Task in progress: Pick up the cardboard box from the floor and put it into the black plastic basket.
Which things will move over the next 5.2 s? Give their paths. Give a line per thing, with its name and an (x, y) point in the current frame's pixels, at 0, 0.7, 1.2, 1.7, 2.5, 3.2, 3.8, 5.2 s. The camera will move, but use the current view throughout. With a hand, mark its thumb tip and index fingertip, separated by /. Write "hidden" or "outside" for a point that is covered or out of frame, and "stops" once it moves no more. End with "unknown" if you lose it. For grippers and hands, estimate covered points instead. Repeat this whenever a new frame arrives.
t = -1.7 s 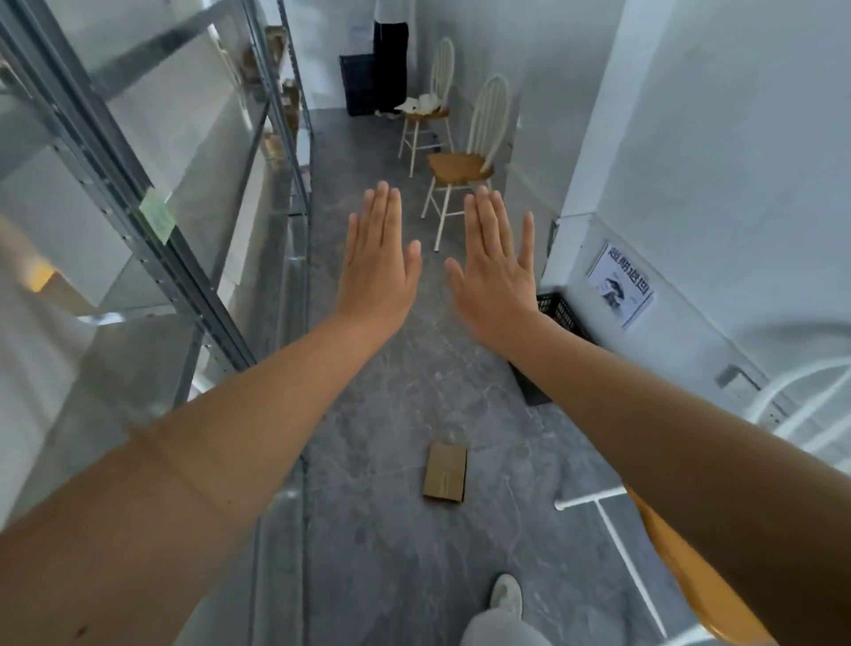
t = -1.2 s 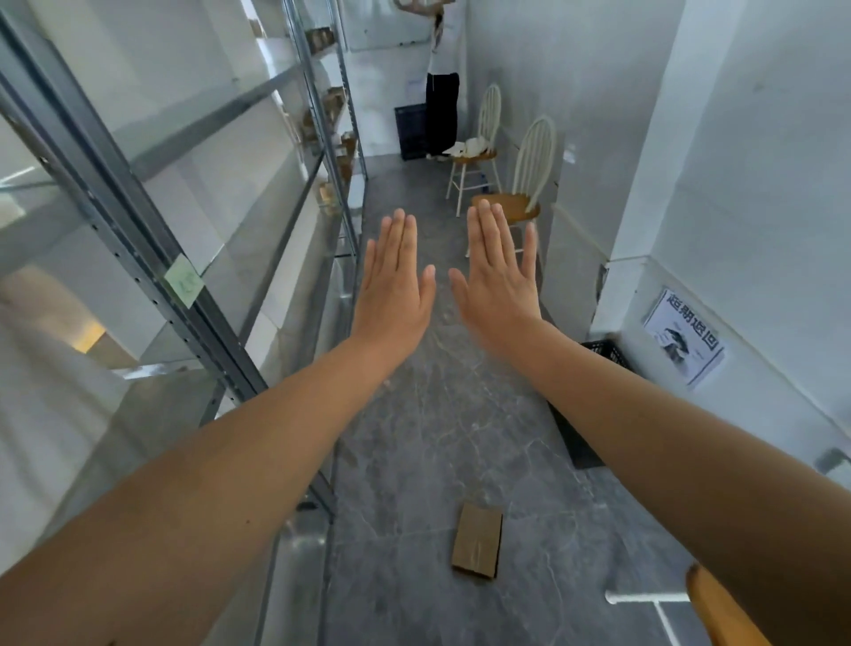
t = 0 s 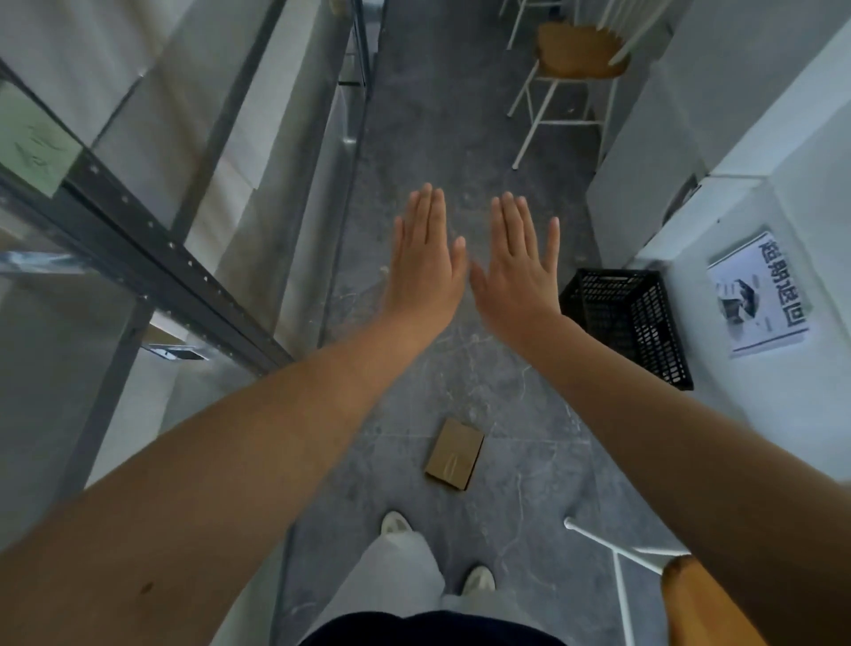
flat brown cardboard box labeled 7786: (455, 454) (455, 454) (455, 454) (444, 449) (315, 349) outside hidden hidden
left hand: (455, 235)/(429, 188) (408, 390)/(390, 373) (436, 476)/(425, 478) (440, 478)/(437, 476) (264, 392)/(247, 379) outside unknown
right hand: (476, 254)/(505, 197) (454, 367)/(454, 332) (486, 425)/(482, 411) (457, 430)/(456, 429) (360, 309)/(360, 325) (15, 531)/(73, 533) unknown

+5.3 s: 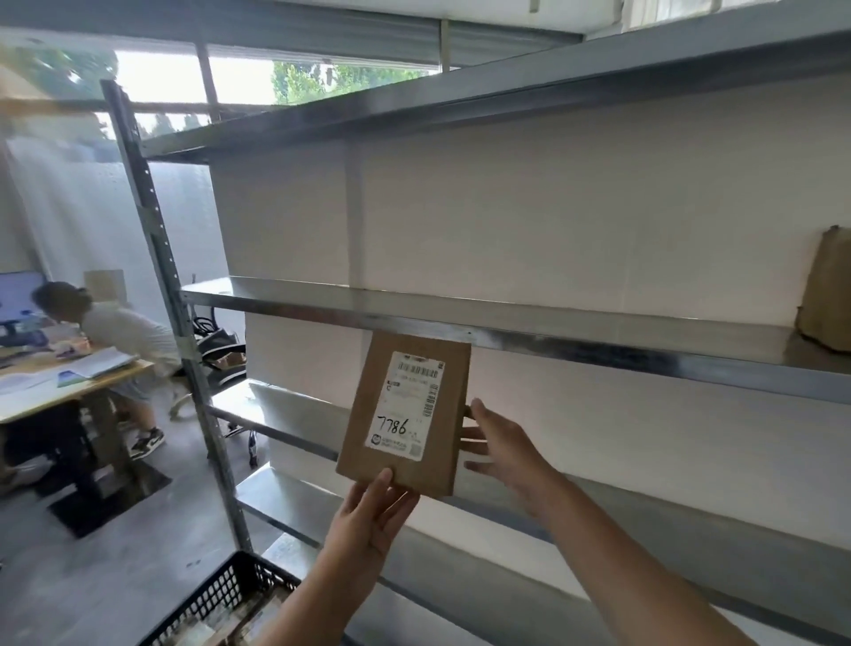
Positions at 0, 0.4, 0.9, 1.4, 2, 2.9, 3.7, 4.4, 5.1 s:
flat brown cardboard box labeled 7786: (404, 413) (369, 426) (212, 439) (6, 503) (91, 464) (116, 457) (79, 450) (128, 431) (175, 443)
left hand: (391, 479)/(395, 465) (298, 452)/(311, 450) (127, 467)/(155, 448) outside (17, 505)/(30, 485) (74, 490)/(68, 481) (32, 485)/(37, 471) (90, 456)/(92, 444) (138, 451)/(146, 445)
right hand: (470, 403)/(457, 412) (414, 412)/(410, 388) (255, 412)/(252, 394) (80, 453)/(55, 472) (140, 429)/(126, 450) (155, 429)/(136, 435) (118, 416)/(104, 438) (162, 409)/(146, 424) (206, 432)/(195, 444)

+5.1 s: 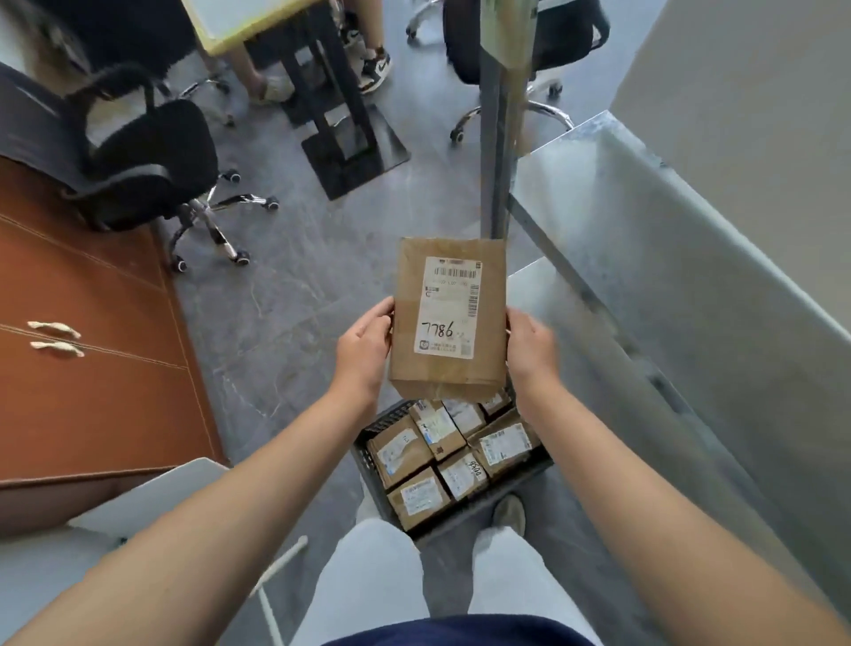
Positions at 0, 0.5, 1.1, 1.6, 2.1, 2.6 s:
flat brown cardboard box labeled 7786: (449, 317) (474, 357) (483, 390) (471, 402) (479, 401) (480, 398)
left hand: (384, 321)/(396, 299) (439, 322)/(457, 321) (459, 379)/(465, 369) (449, 404)/(463, 386) (439, 417)/(477, 390) (437, 404)/(466, 379)
right hand: (513, 312)/(485, 328) (497, 395)/(485, 383) (483, 422)/(499, 417) (471, 423)/(492, 418) (474, 419)/(503, 418) (457, 426)/(489, 404)

